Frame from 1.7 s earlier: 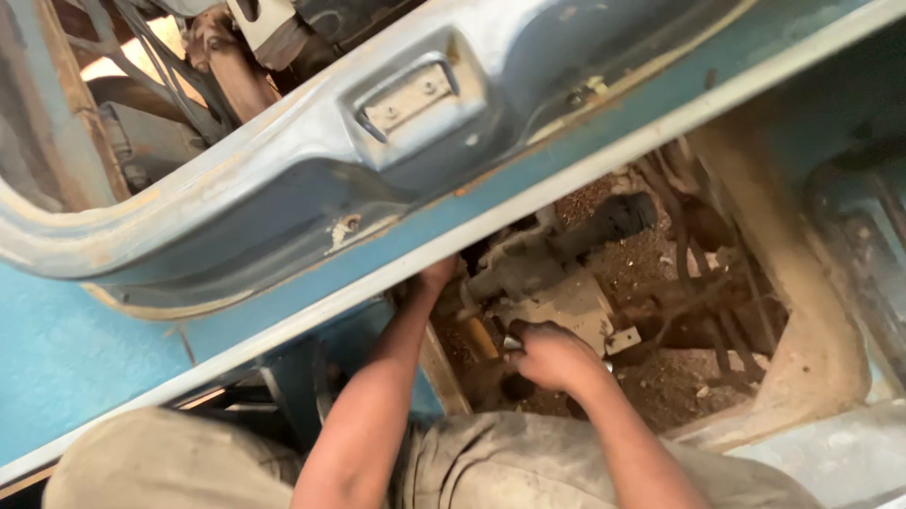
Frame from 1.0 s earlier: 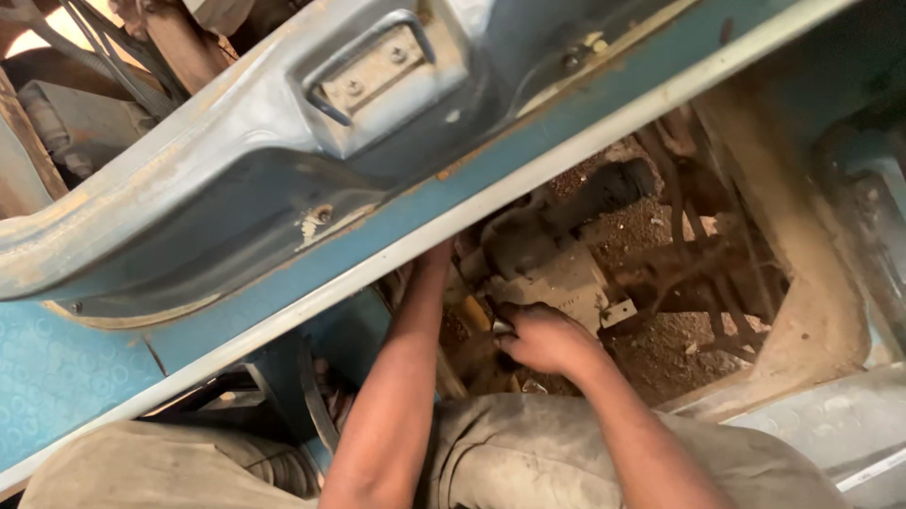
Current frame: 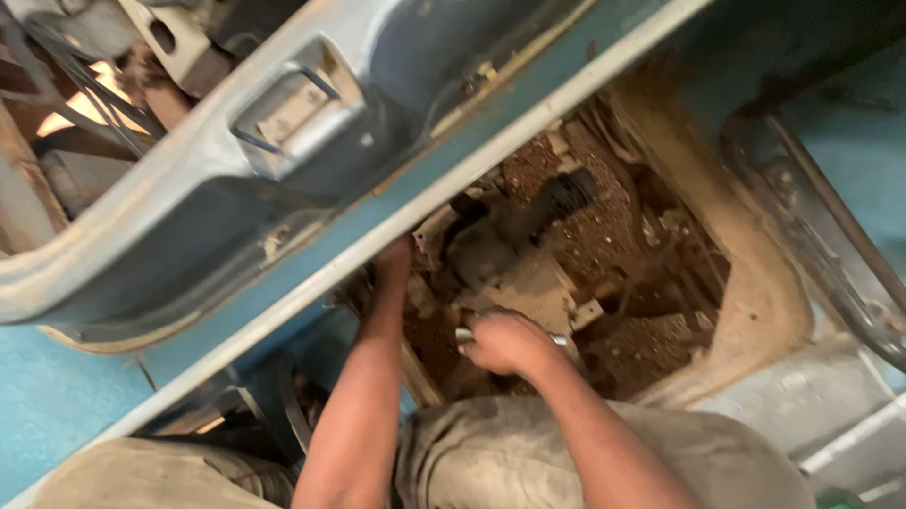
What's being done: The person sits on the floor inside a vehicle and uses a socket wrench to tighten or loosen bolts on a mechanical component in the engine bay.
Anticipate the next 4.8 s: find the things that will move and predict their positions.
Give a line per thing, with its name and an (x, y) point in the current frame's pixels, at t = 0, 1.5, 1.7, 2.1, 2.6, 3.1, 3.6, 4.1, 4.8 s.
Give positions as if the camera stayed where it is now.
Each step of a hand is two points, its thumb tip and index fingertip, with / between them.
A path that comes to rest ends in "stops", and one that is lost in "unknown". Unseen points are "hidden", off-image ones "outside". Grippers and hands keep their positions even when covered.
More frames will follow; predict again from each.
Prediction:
chrome socket wrench: (512, 338) (496, 417) (485, 413) (605, 408) hidden hidden hidden hidden hidden
left hand: (405, 235)/(397, 217) (409, 385)/(408, 373) (408, 381)/(409, 366) (429, 388)/(425, 368) (392, 446)/(393, 417) (368, 433)/(365, 405) (376, 411)/(374, 378) (409, 401)/(413, 382) (540, 397)/(539, 396)
right hand: (466, 352)/(480, 340) (464, 444)/(469, 440) (448, 442)/(452, 440) (625, 437)/(616, 387) outside outside outside outside (730, 480)/(739, 468)

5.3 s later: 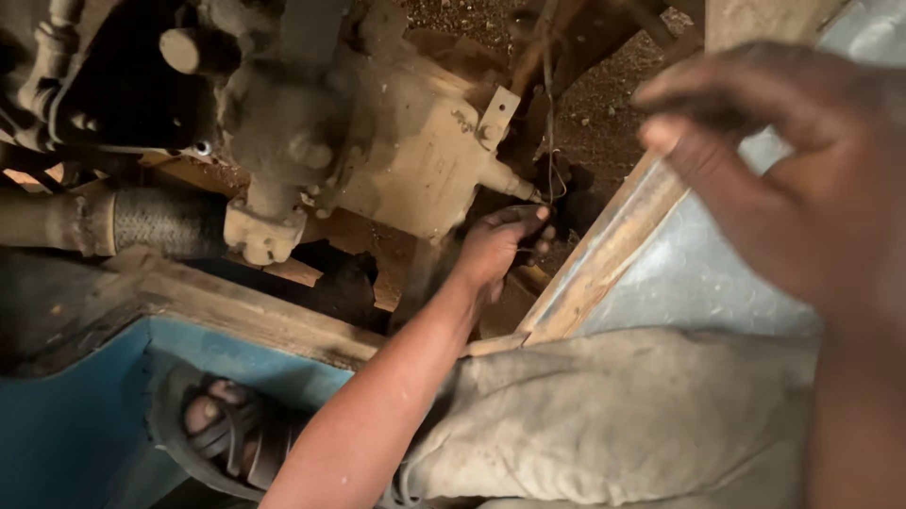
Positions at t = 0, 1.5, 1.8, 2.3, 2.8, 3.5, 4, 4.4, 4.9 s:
thin metal cable with hooked end: (549, 120) (549, 120) (549, 120) (549, 120) (549, 120) (549, 120) (549, 95) (547, 103) (548, 121)
left hand: (543, 212)/(545, 221) (541, 207)/(551, 219) (543, 243)/(533, 242) (524, 223)/(527, 212) (536, 218)/(533, 215) (540, 199)/(539, 166) (545, 168)/(548, 155) (547, 183)/(550, 154) (556, 184)/(553, 154)
right hand: (665, 112)/(663, 94) (551, 220)/(556, 166) (595, 201)/(593, 157) (588, 218)/(587, 161) (573, 204)/(575, 149) (786, 86)/(775, 64) (700, 98)/(686, 84) (607, 127)/(586, 108) (588, 133)/(578, 121)

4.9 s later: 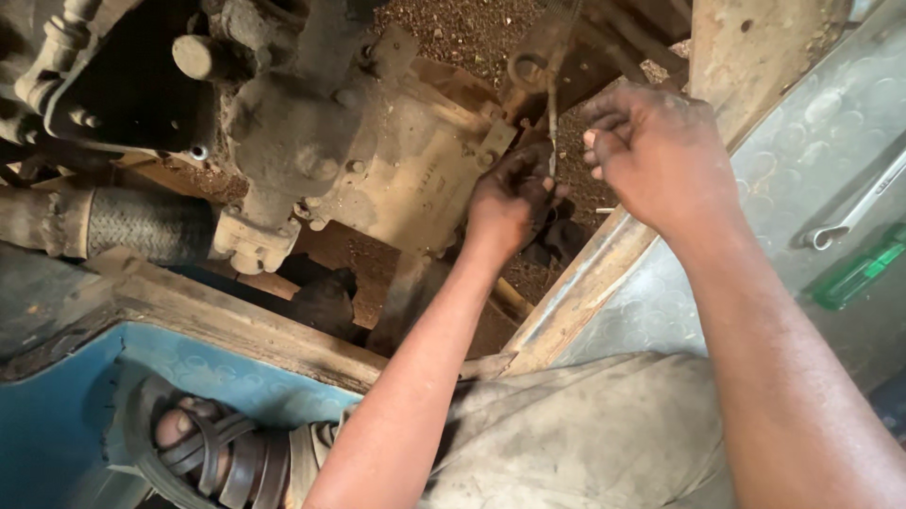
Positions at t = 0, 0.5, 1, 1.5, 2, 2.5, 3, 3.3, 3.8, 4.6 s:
thin metal cable with hooked end: (552, 116) (546, 115) (546, 115) (546, 115) (546, 115) (546, 115) (546, 115) (546, 115) (541, 123) (535, 136)
left hand: (546, 179)/(544, 148) (488, 229)/(485, 209) (537, 217)/(541, 228) (534, 224)/(537, 231) (544, 225)/(549, 242) (572, 242)/(586, 250) (537, 268)/(537, 262) (431, 220)/(426, 219) (490, 268)/(485, 264) (520, 200)/(531, 208)
right hand: (601, 134)/(590, 120) (581, 128)/(580, 106) (549, 156)/(561, 131) (519, 174)/(532, 142) (519, 163)/(534, 127) (536, 172)/(539, 135) (551, 207)/(553, 198) (559, 212)/(567, 218) (559, 216)/(558, 214) (571, 243)/(551, 242)

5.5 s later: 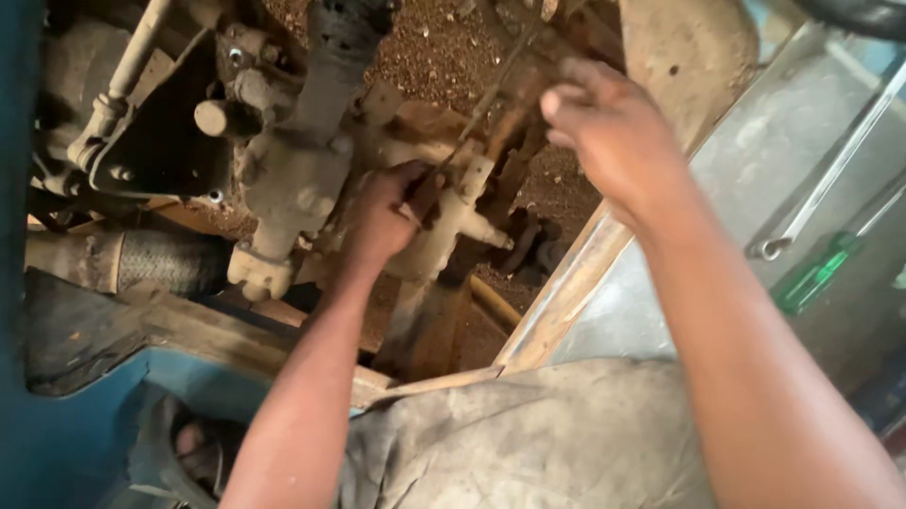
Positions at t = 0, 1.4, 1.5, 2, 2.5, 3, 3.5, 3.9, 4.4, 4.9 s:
green-handled screwdriver: (847, 243) (847, 243) (847, 243) (847, 243) (847, 243) outside (587, 173) (571, 163) stops
thin metal cable with hooked end: (467, 130) (466, 137) (474, 142) (550, 143) (443, 120) (549, 143) (502, 147) (486, 150) stops
left hand: (438, 181)/(440, 175) (452, 181)/(448, 177) (456, 185)/(448, 188) (508, 213)/(499, 204) (599, 248)/(589, 230) (471, 202)/(456, 189) (441, 204)/(432, 184) (437, 201)/(437, 188) stops
right hand: (544, 99)/(557, 65) (511, 75)/(526, 81) (504, 70)/(521, 73) (886, 250)/(881, 225) outside (880, 296)/outside (603, 200)/(591, 166) (588, 180)/(598, 165) (586, 177)/(600, 166) (597, 165)/(601, 163)

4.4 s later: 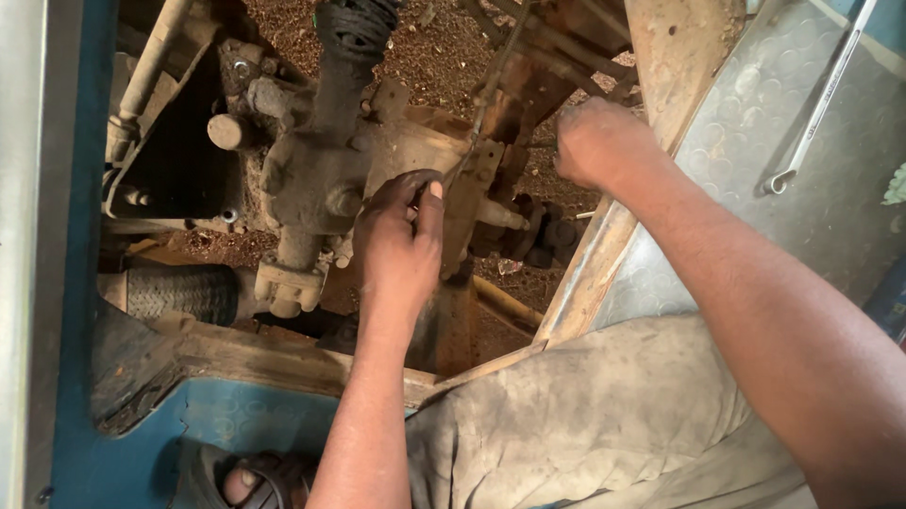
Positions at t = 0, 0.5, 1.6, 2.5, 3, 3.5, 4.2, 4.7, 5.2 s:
green-handled screwdriver: (558, 146) (558, 141) hidden (534, 209) (562, 208) (568, 204) hidden hidden (536, 213)
left hand: (435, 184)/(432, 179) (432, 185)/(431, 179) (417, 179)/(418, 171) (421, 193)/(423, 183) (429, 187)/(430, 179) (431, 195)/(434, 192) (414, 185)/(416, 183) (416, 183)/(418, 176) (436, 194)/(439, 182)
right hand: (572, 153)/(585, 141) (581, 140)/(585, 138) (549, 200)/(549, 196) (528, 194)/(534, 195) (549, 171)/(542, 179) (553, 185)/(549, 191) (551, 232)/(552, 234) (542, 211)/(543, 214) (531, 194)/(520, 200)

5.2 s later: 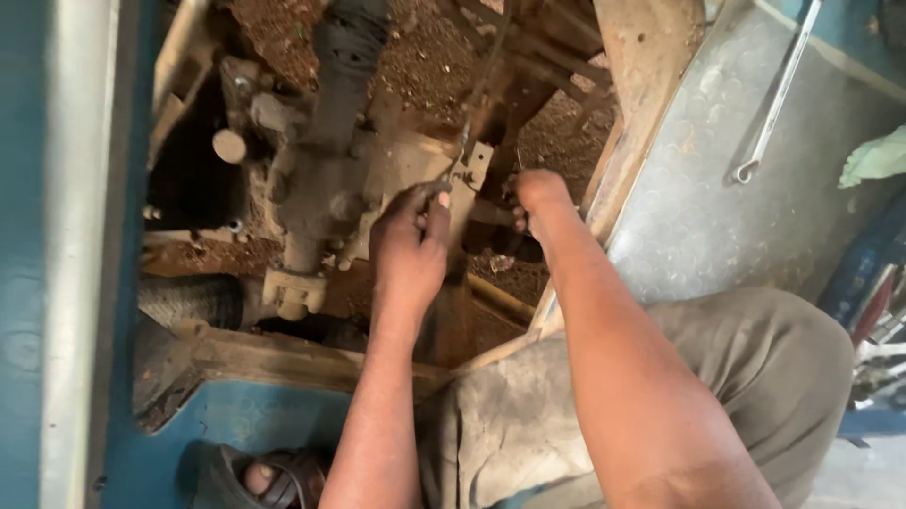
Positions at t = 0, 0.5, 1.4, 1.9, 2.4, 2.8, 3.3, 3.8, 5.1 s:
green-handled screwdriver: (527, 201) (523, 197) hidden hidden hidden hidden (507, 171) (508, 163) (509, 254)
thin metal cable with hooked end: (464, 137) (462, 132) (460, 127) (458, 125) (439, 129) stops
left hand: (441, 193)/(443, 180) (442, 193)/(445, 180) (453, 188)/(452, 177) (458, 196)/(457, 186) (469, 199)/(468, 183) (519, 200)/(497, 176) (526, 208)/(512, 193) (530, 200)/(515, 173) (517, 309)/(478, 272)
right hand: (521, 182)/(510, 188) (512, 180)/(505, 189) (520, 180)/(521, 176) (515, 184)/(517, 179) (505, 180)/(505, 183) (485, 152)/(483, 155) (489, 78)/(488, 85) (496, 49)/(488, 49) (503, 240)/(507, 227)

